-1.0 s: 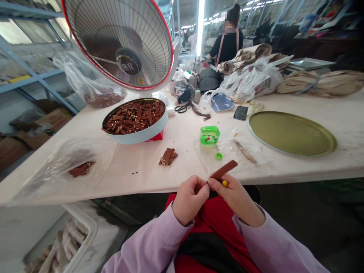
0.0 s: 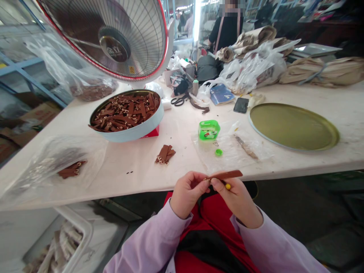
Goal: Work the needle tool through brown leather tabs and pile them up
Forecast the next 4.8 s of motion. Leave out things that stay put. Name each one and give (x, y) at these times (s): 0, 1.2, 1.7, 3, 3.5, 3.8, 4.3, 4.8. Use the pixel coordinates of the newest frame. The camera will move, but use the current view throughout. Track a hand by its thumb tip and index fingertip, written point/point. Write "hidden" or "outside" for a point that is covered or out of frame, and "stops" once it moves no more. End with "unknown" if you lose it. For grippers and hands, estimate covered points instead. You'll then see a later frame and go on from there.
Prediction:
yellow-handled needle tool: (227, 187) (242, 148) (243, 160) (219, 172) (221, 172) (222, 172) (224, 172) (230, 183)
brown leather tab with ring: (226, 175) (207, 151) (220, 158) (163, 153) stops
brown leather tab with ring: hidden hidden hidden hidden hidden (117, 106) (216, 160) (226, 170)
left hand: (212, 182)/(207, 182) (203, 156)/(201, 158) (212, 165)/(210, 168) (150, 151)/(150, 154) (120, 113)/(119, 113) (117, 108)/(117, 109) (205, 188)/(204, 186) (211, 195)/(212, 195)
right hand: (212, 179)/(209, 187) (246, 139)/(238, 144) (257, 146)/(242, 153) (205, 168)/(203, 167) unknown

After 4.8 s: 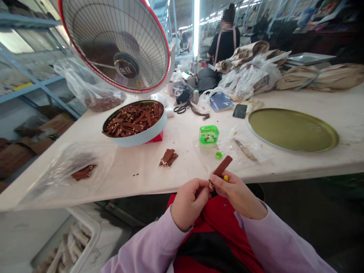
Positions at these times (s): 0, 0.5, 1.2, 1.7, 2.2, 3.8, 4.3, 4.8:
yellow-handled needle tool: (226, 178) (223, 183) (223, 177) (242, 149) (241, 150) (213, 171) hidden hidden
brown leather tab with ring: (222, 167) (223, 172) (221, 169) (211, 160) (209, 157) (164, 159) (160, 154) (160, 154)
left hand: (209, 190)/(210, 190) (213, 190)/(205, 186) (210, 178)/(208, 180) (206, 162)/(204, 165) (206, 160)/(204, 162) (164, 162)/(163, 164) (119, 119)/(119, 118) (138, 119)/(138, 121)
right hand: (210, 175)/(211, 181) (207, 180)/(208, 184) (210, 173)/(211, 179) (248, 139)/(240, 146) (247, 142)/(239, 148) (199, 169)/(197, 166) unknown

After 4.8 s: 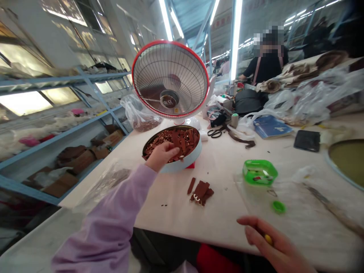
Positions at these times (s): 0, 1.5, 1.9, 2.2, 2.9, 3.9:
yellow-handled needle tool: hidden outside outside outside (332, 217) (359, 253)
brown leather tab with ring: (177, 155) (289, 239) (303, 252) (316, 265) (262, 208) (287, 218)
left hand: (177, 149)/(175, 150) outside outside outside (262, 219)/(256, 225) (283, 236)/(274, 240)

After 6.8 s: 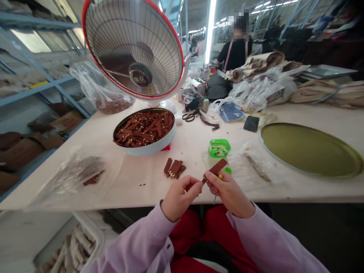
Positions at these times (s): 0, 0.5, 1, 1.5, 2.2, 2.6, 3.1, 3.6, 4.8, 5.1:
yellow-handled needle tool: (220, 177) (238, 195) (238, 214) (236, 223) (260, 190) (249, 190) (254, 168) (253, 166) (225, 191) (208, 186)
brown leather tab with ring: (216, 168) (231, 180) (232, 192) (228, 201) (259, 182) (245, 181) (223, 169) (220, 164) (219, 180) (196, 170)
left hand: (200, 184)/(200, 188) (218, 199)/(218, 202) (217, 217)/(219, 219) (226, 233)/(214, 224) (244, 186)/(241, 185) (234, 189)/(232, 191) (216, 174)/(214, 178) (215, 170)/(213, 172) (211, 192)/(207, 192) (185, 177)/(184, 180)
right hand: (206, 172)/(209, 180) (221, 189)/(222, 194) (218, 207)/(220, 208) (219, 219)/(222, 221) (245, 182)/(241, 188) (235, 184)/(235, 189) (258, 157)/(246, 160) (259, 158)/(249, 161) (211, 187)/(214, 193) (198, 183)/(198, 182)

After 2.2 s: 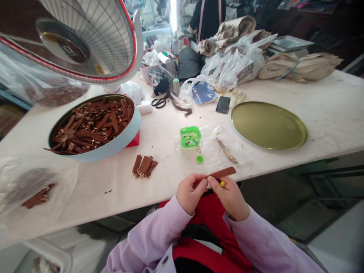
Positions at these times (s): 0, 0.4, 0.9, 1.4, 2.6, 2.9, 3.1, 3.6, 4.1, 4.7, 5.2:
yellow-handled needle tool: (222, 184) (212, 185) (219, 159) (219, 156) (186, 196) (170, 191) (177, 184) (177, 183) (187, 184) (199, 195) (198, 204)
brown leather tab with ring: (222, 174) (211, 173) (192, 164) (189, 159) (186, 177) (166, 167) (140, 168) (145, 166) stops
brown leather tab with ring: hidden hidden hidden hidden hidden hidden hidden hidden (189, 175) (198, 184) (200, 193)
left hand: (207, 182)/(206, 181) (199, 187)/(197, 189) (183, 172)/(181, 175) (182, 166)/(181, 168) (171, 200)/(168, 200) (149, 181)/(148, 185) (133, 172)/(132, 177) (93, 131)/(89, 133) (165, 187)/(163, 186) (181, 210)/(181, 209) (184, 212)/(177, 205)
right hand: (209, 178)/(206, 183) (199, 182)/(200, 186) (222, 147)/(212, 151) (224, 147)/(215, 151) (171, 193)/(176, 198) (158, 191)/(161, 187) (164, 182)/(166, 180) (165, 181)/(165, 181) (173, 180)/(175, 178) (181, 196)/(185, 196) (180, 201)/(182, 203)

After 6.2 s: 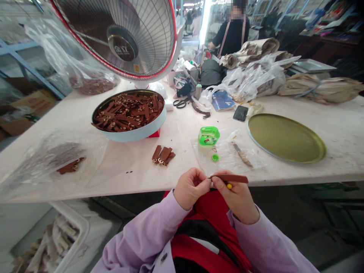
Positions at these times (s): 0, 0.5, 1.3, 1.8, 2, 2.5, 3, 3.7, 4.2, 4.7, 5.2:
yellow-handled needle tool: (229, 186) (228, 181) (235, 153) (243, 157) (243, 159) (248, 177) (211, 175) (209, 172) (207, 170) (225, 178) (220, 181)
brown leather tab with ring: (231, 178) (225, 172) (205, 157) (214, 156) (216, 158) (216, 165) (207, 165) (157, 152) stops
left hand: (213, 182)/(205, 182) (213, 180)/(208, 182) (200, 158)/(198, 163) (209, 160)/(206, 165) (210, 162)/(208, 168) (205, 172)/(203, 175) (197, 177)/(194, 178) (130, 116)/(130, 118) (129, 113)/(129, 115) (204, 187)/(205, 184) (206, 189)/(201, 189)
right hand: (213, 179)/(211, 181) (213, 174)/(214, 183) (240, 145)/(232, 148) (261, 147)/(245, 150) (260, 149)/(242, 153) (257, 164)/(241, 166) (196, 175)/(198, 178) unknown

